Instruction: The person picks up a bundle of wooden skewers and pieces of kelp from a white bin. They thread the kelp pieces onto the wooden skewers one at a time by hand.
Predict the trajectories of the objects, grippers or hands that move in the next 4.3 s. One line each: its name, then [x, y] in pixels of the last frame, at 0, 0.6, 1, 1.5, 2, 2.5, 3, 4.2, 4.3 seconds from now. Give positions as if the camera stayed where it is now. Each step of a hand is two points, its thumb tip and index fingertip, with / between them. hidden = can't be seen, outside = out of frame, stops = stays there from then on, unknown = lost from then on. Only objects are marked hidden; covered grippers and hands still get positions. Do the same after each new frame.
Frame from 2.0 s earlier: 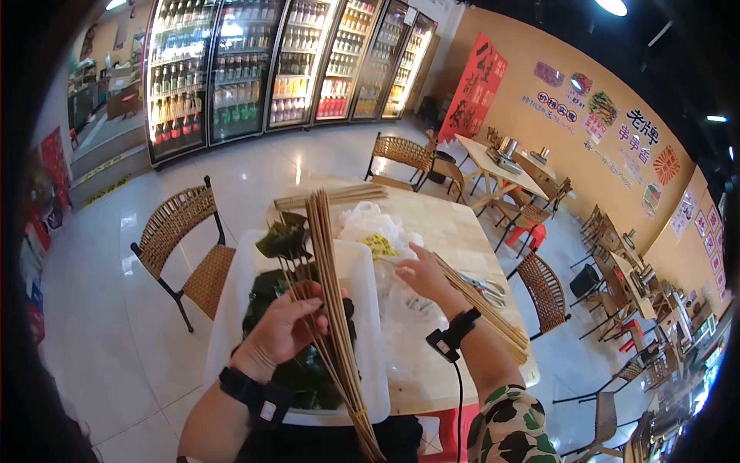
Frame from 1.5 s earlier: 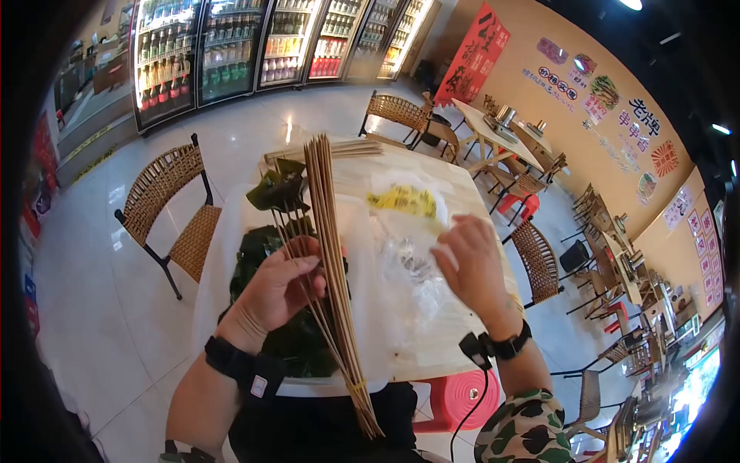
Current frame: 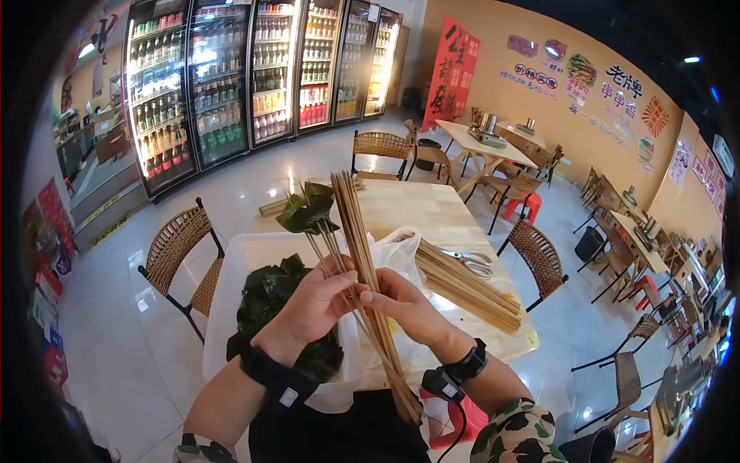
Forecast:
bundle of wooden skewers: [370, 295] [429, 300] [418, 301] [409, 309] [401, 303] [402, 304] [414, 309] stops
left hand: [349, 272]/[351, 264] [397, 299]/[396, 297] [399, 303]/[402, 303] [376, 300]/[379, 288] [363, 289]/[372, 285] [360, 287]/[369, 281] [368, 260]/[368, 253] stops
right hand: [366, 294]/[362, 285] [419, 301]/[411, 283] [407, 268]/[393, 264] [400, 283]/[396, 285] [393, 277]/[392, 282] [395, 280]/[391, 285] [403, 281]/[400, 282] [396, 283]/[393, 286] [397, 281]/[393, 284]

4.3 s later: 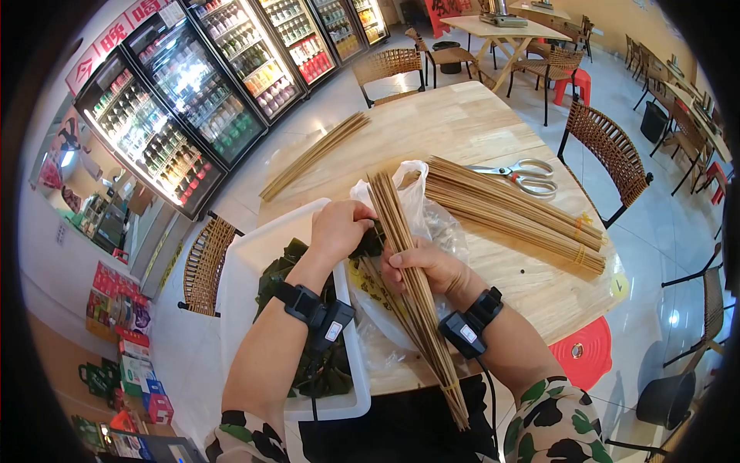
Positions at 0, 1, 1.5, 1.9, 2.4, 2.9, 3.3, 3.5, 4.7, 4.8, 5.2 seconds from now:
bundle of wooden skewers: [421, 296] [424, 295] [416, 290] [409, 306] [392, 304] [397, 302] [400, 302] [403, 304] [397, 307] stops
green kelp piece: hidden hidden hidden hidden hidden hidden [287, 259] [284, 256] [307, 215] [309, 215] [313, 222]
left hand: [369, 224]/[369, 217] [366, 224]/[368, 217] [375, 222]/[370, 218] [260, 245]/[269, 242] [314, 296]/[312, 294] [307, 293]/[304, 292] [280, 261]/[282, 249] [277, 256]/[279, 245] [303, 220]/[301, 205] [305, 220]/[303, 205] [311, 225]/[313, 214]
right hand: [392, 259]/[391, 262] [385, 254]/[385, 248] [383, 252]/[375, 249] [372, 259]/[375, 270] [370, 260]/[368, 272] [371, 266]/[367, 266] [369, 267]/[366, 263] [368, 267]/[368, 266] [362, 283]/[362, 281] stops

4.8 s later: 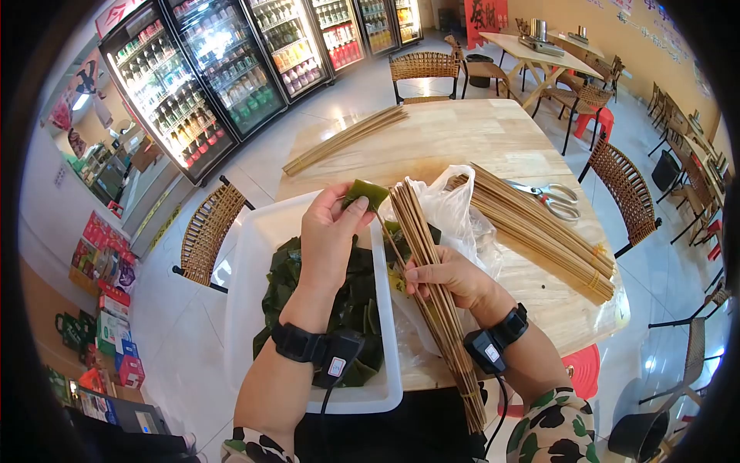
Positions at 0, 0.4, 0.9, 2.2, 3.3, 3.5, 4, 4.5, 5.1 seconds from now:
green kelp piece: [367, 194] [369, 202] [388, 216] [382, 222] [394, 238] [404, 236] hidden hidden hidden
left hand: [362, 199]/[360, 183] [367, 205]/[369, 195] [383, 215]/[385, 208] [374, 211]/[383, 213] [392, 237]/[383, 224] [392, 238]/[391, 225] [311, 207]/[321, 204] [333, 284]/[337, 267] [324, 229]/[324, 225]
right hand: [409, 274]/[408, 272] [409, 276]/[409, 273] [410, 270]/[410, 267] [405, 277]/[405, 274] [409, 257]/[408, 254] [420, 248]/[416, 250] [410, 260]/[409, 259] [409, 258]/[410, 260] [406, 268]/[405, 264]

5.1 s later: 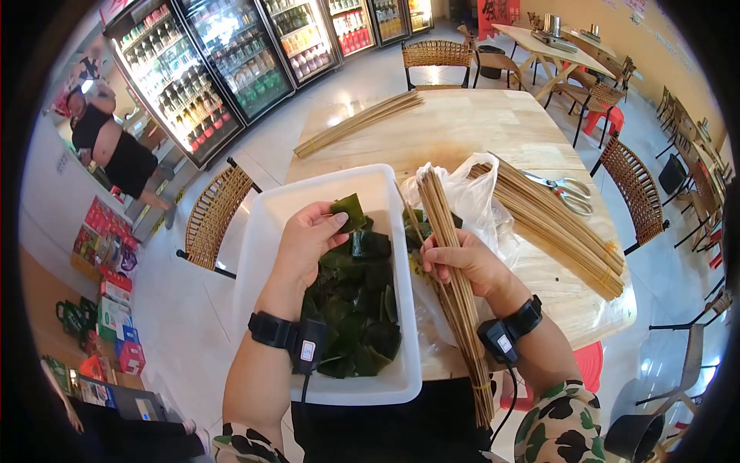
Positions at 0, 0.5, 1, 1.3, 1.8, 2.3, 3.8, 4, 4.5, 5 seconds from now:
green kelp piece: [349, 213] [376, 174] [376, 171] [384, 169] [404, 183] [391, 188] [421, 216] [418, 213] [422, 217] [427, 227]
left hand: [343, 212]/[342, 208] [374, 175]/[367, 169] [377, 173]/[377, 166] [383, 172]/[384, 167] [400, 184]/[398, 180] [383, 176]/[388, 173] [415, 206]/[418, 196] [414, 203]/[407, 200] [415, 208]/[405, 204] [415, 216]/[413, 212]
right hand: [428, 254]/[427, 251] [432, 253]/[430, 252] [429, 256]/[427, 255] [427, 257]/[427, 255] [430, 254]/[429, 254] [428, 259]/[427, 258] [431, 254]/[432, 251] [431, 253]/[432, 250] [434, 247]/[435, 245] [448, 234]/[437, 242]

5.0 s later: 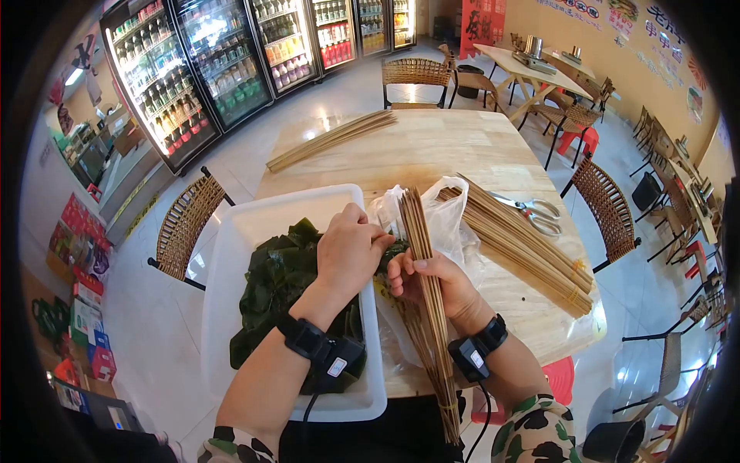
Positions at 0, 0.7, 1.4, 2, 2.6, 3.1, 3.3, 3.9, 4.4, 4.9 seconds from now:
green kelp piece: hidden [339, 263] [318, 223] [347, 213] [351, 215] [364, 216] [375, 227] [363, 225] [372, 238] [370, 231]
left hand: [382, 238]/[380, 233] [337, 270]/[341, 248] [315, 220]/[318, 218] [344, 214]/[341, 204] [354, 214]/[352, 201] [364, 216]/[361, 202] [374, 230]/[374, 221] [362, 217]/[362, 211] [364, 221]/[375, 223] [360, 223]/[363, 213]
right hand: [413, 257]/[402, 264] [395, 267]/[395, 266] [398, 274]/[397, 269] [401, 276]/[399, 274] [395, 280]/[393, 276] stops

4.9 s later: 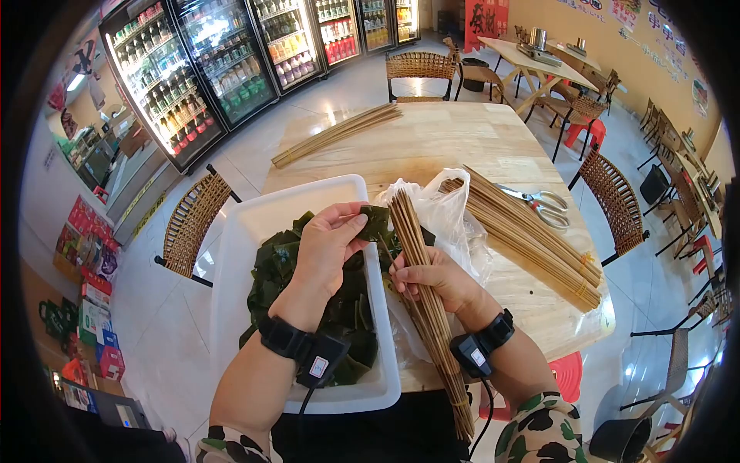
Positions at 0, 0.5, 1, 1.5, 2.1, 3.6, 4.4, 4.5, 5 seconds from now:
green kelp piece: [373, 223] [383, 227] [396, 242] [397, 238] hidden hidden hidden hidden hidden
green kelp piece: hidden hidden hidden hidden [338, 250] [355, 203] [367, 218] [364, 217] [367, 226]
left hand: [363, 215]/[366, 205] [377, 227]/[379, 221] [387, 238]/[381, 237] [381, 232]/[375, 223] [335, 256]/[327, 235] [353, 204]/[353, 190] [361, 211]/[361, 207] stops
right hand: [398, 274]/[396, 268] [399, 271]/[398, 266] [399, 262]/[402, 255] [408, 253]/[406, 264] [400, 262]/[399, 262] [392, 278]/[393, 276] [393, 277]/[393, 275] [393, 278]/[393, 275] [393, 283]/[395, 278]

